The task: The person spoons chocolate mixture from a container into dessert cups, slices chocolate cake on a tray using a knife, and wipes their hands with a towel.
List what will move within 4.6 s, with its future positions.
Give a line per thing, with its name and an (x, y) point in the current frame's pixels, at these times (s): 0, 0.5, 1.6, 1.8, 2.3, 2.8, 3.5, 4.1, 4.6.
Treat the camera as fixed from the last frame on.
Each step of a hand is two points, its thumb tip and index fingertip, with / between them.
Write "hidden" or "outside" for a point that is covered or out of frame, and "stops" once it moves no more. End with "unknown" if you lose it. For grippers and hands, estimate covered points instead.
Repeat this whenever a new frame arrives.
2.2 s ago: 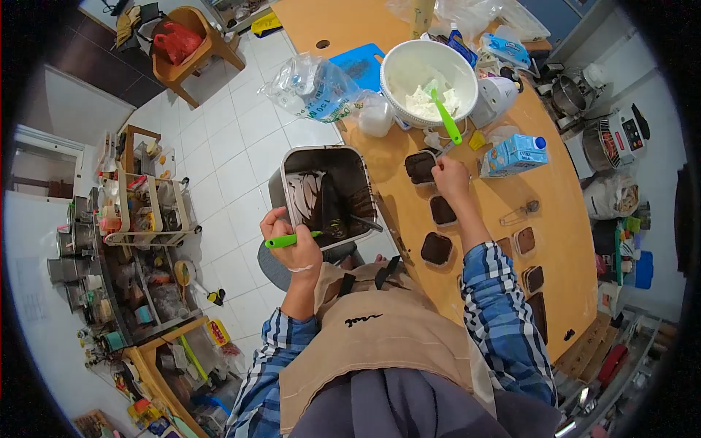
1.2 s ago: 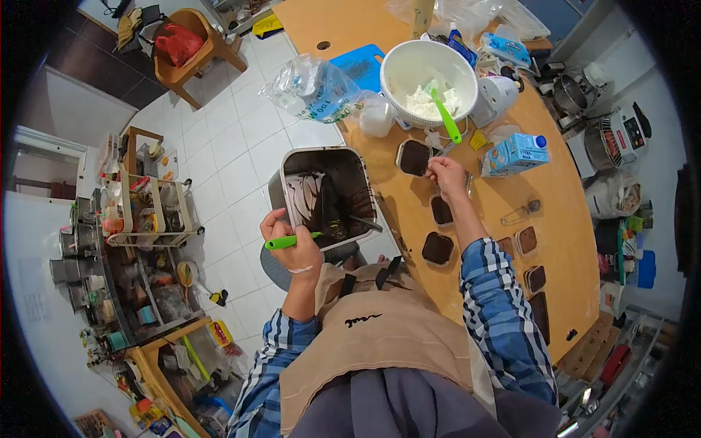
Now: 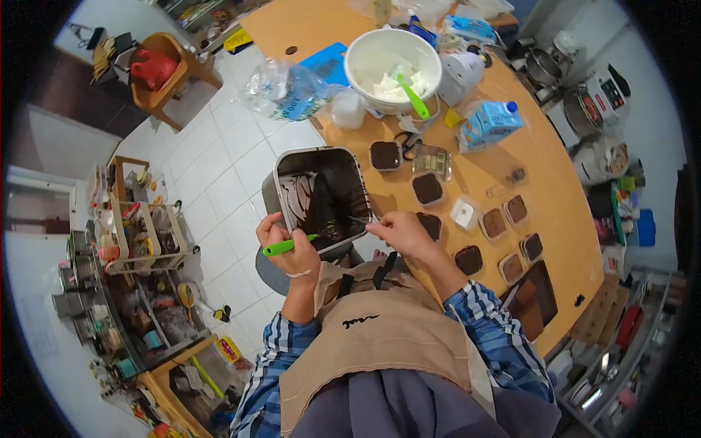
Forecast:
metal chocolate container: (321, 199) (358, 225) (418, 275) (459, 276) (512, 240) (528, 214) (519, 213) (513, 210) (504, 208)
green spatula: (287, 245) (312, 266) (375, 321) (410, 321) (473, 274) (494, 243) (485, 242) (478, 235) (466, 230)
metal spoon: (357, 220) (386, 242) (419, 285) (453, 282) (514, 261) (540, 251) (539, 244) (547, 252) (522, 251)
left hand: (292, 234)/(290, 242) (323, 252)/(318, 262) (381, 303)/(381, 307) (418, 304)/(420, 308) (476, 264)/(480, 267) (498, 235)/(498, 241) (489, 231)/(490, 242) (482, 225)/(483, 236) (472, 224)/(471, 229)
right hand: (371, 226)/(380, 233) (399, 251)/(403, 252) (435, 295)/(425, 301) (467, 296)/(458, 302) (531, 285)/(524, 290) (554, 276)/(547, 280) (548, 270)/(539, 273) (546, 285)/(547, 286) (526, 276)/(524, 275)

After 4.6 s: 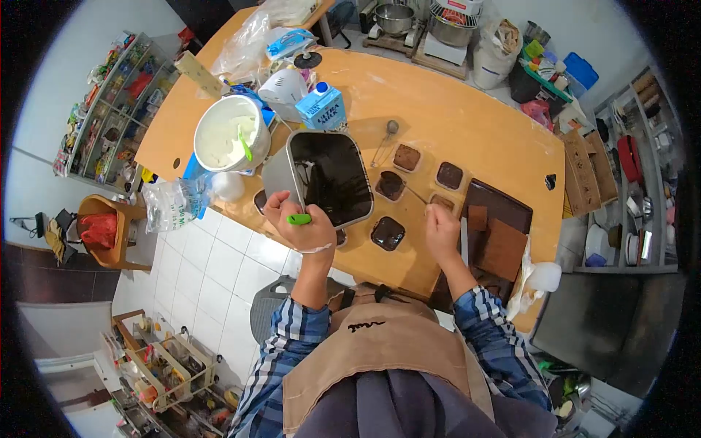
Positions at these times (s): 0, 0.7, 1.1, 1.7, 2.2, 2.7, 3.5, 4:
metal chocolate container: (323, 178) (333, 179) (308, 198) (289, 216) stops
green spatula: (300, 219) (308, 218) (273, 254) (261, 275) (258, 276) stops
metal spoon: (409, 189) (378, 194) (359, 220) (338, 229) stops
left hand: (305, 211)/(301, 216) (314, 209)/(312, 215) (281, 240)/(277, 248) (266, 257)/(267, 268) stops
right hand: (430, 207)/(430, 207) (412, 196)/(406, 209) (424, 184)/(424, 192) (403, 186)/(402, 194) (406, 189)/(407, 198) (409, 192)/(409, 197) (412, 186)/(413, 188) (417, 181)/(419, 181)

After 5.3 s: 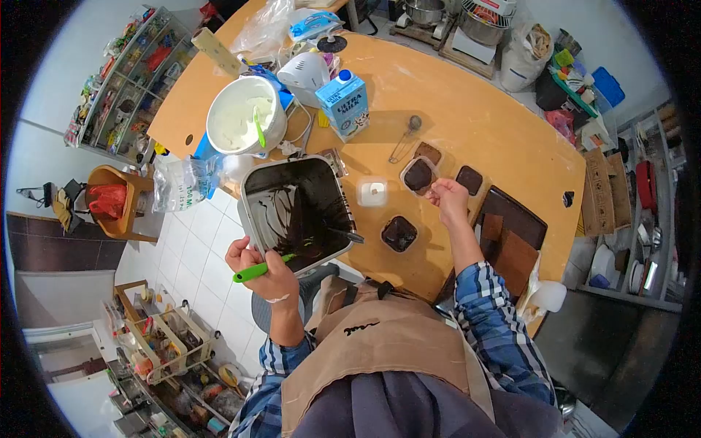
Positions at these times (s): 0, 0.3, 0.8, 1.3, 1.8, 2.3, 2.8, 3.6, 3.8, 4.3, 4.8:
metal chocolate container: (297, 214) (296, 214) (297, 214) (299, 215) (305, 211) (321, 210) (330, 209) (348, 195) (354, 192) (357, 190) (353, 186)
green spatula: (257, 270) (257, 271) (258, 271) (260, 270) (267, 268) (290, 268) (310, 268) (320, 249) (327, 246) (328, 241) (320, 232)
metal spoon: (346, 233) (346, 234) (346, 234) (349, 236) (353, 234) (362, 232) (368, 230) (394, 211) (398, 211) (398, 207) (434, 199)
square dessert cup: (418, 175) (415, 174) (413, 174) (406, 191) stops
left hand: (267, 254)/(264, 265) (265, 255)/(262, 266) (267, 255)/(265, 267) (270, 255)/(268, 266) (275, 252)/(272, 263) (297, 250)/(295, 259) (312, 252)/(310, 245) (325, 233)/(324, 234) (332, 230)/(331, 229) (333, 226)/(332, 226) (328, 220)/(324, 225)
right hand: (434, 183)/(433, 184) (430, 183)/(429, 184) (428, 183)/(427, 184) (422, 197)/(420, 198) (424, 193)/(424, 196) (376, 239)/(383, 247) (387, 233)/(392, 241) (426, 220)/(425, 235) (429, 222)/(427, 234) (441, 218)/(439, 230) (474, 216)/(471, 228)

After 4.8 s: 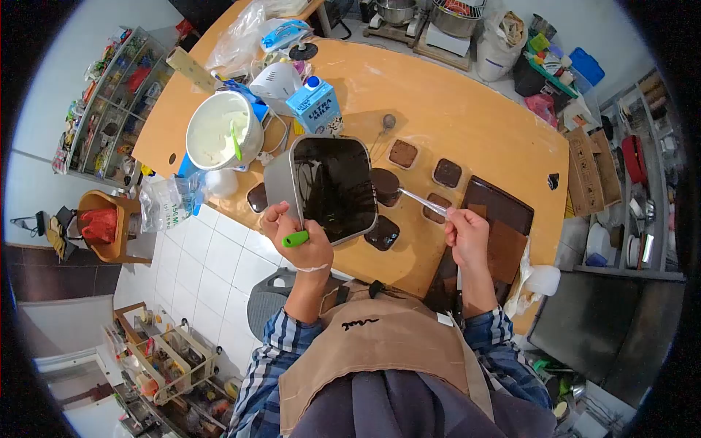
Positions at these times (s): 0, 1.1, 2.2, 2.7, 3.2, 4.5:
metal spoon: (410, 195) (415, 204) (420, 200) (426, 193) (428, 191) (420, 200)

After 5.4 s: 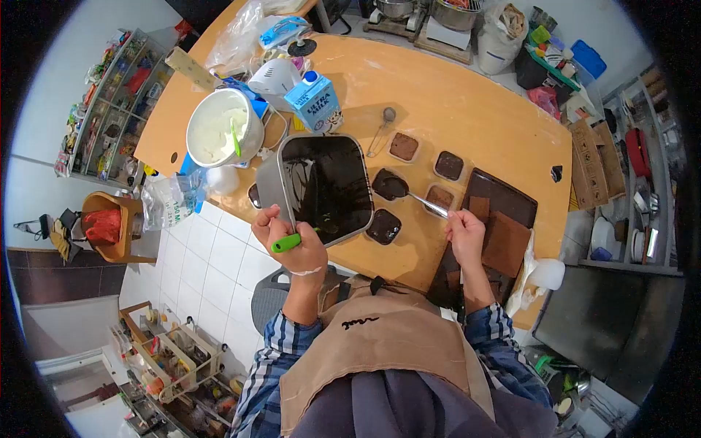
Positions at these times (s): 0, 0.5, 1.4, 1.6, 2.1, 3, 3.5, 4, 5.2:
metal chocolate container: (319, 189) (319, 189) (324, 193) (314, 199) (298, 205) stops
green spatula: (288, 242) (289, 240) (284, 242) (275, 252) (261, 266) stops
metal spoon: (418, 199) (423, 189) (371, 216) (364, 220) (351, 226) stops
square dessert cup: (387, 185) (387, 185) (387, 185) (387, 185) (385, 185) (393, 170) (396, 172) (396, 188) (394, 192)
left hand: (297, 228)/(293, 233) (298, 226)/(294, 233) (291, 226)/(291, 233) (282, 234)/(281, 244) (271, 245)/(268, 261) stops
right hand: (451, 211)/(448, 222) (458, 206)/(457, 215) (407, 206)/(404, 222) (424, 188)/(423, 199) (404, 190)/(400, 194) (411, 178)/(408, 179) (415, 177)/(415, 175) (415, 190)/(414, 193) (412, 193)/(411, 200)

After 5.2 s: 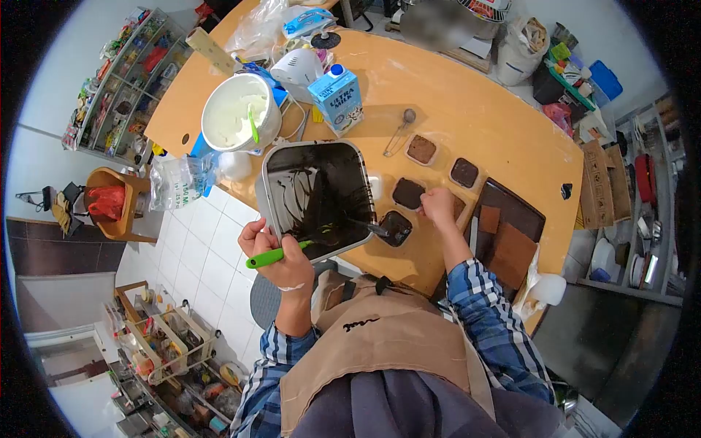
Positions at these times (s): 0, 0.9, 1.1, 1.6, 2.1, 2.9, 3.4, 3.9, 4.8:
metal chocolate container: (317, 200) (335, 197) (333, 199) (322, 207) (327, 207) (343, 208) (366, 205) (371, 189) (378, 134)
green spatula: (272, 256) (274, 244) (272, 245) (268, 257) (279, 255) (309, 267) (339, 271) (335, 244) (350, 175)
metal spoon: (369, 226) (381, 228) (378, 230) (372, 237) (378, 238) (386, 222) (397, 228) (400, 211) (441, 146)
left hand: (283, 239)/(281, 250) (290, 229)/(284, 241) (286, 229)/(282, 242) (279, 241)/(276, 253) (289, 234)/(288, 245) (312, 249)/(310, 245) (336, 250)/(337, 252) (339, 226)/(337, 229) (354, 168)/(350, 166)
right hand: (425, 196)/(423, 203) (537, 296)/(542, 297) (528, 307)/(532, 307) (527, 303)/(529, 310) (450, 245)/(450, 240) (404, 234)/(407, 230) (410, 230)/(413, 237) (423, 221)/(422, 233) (477, 158)/(476, 169)

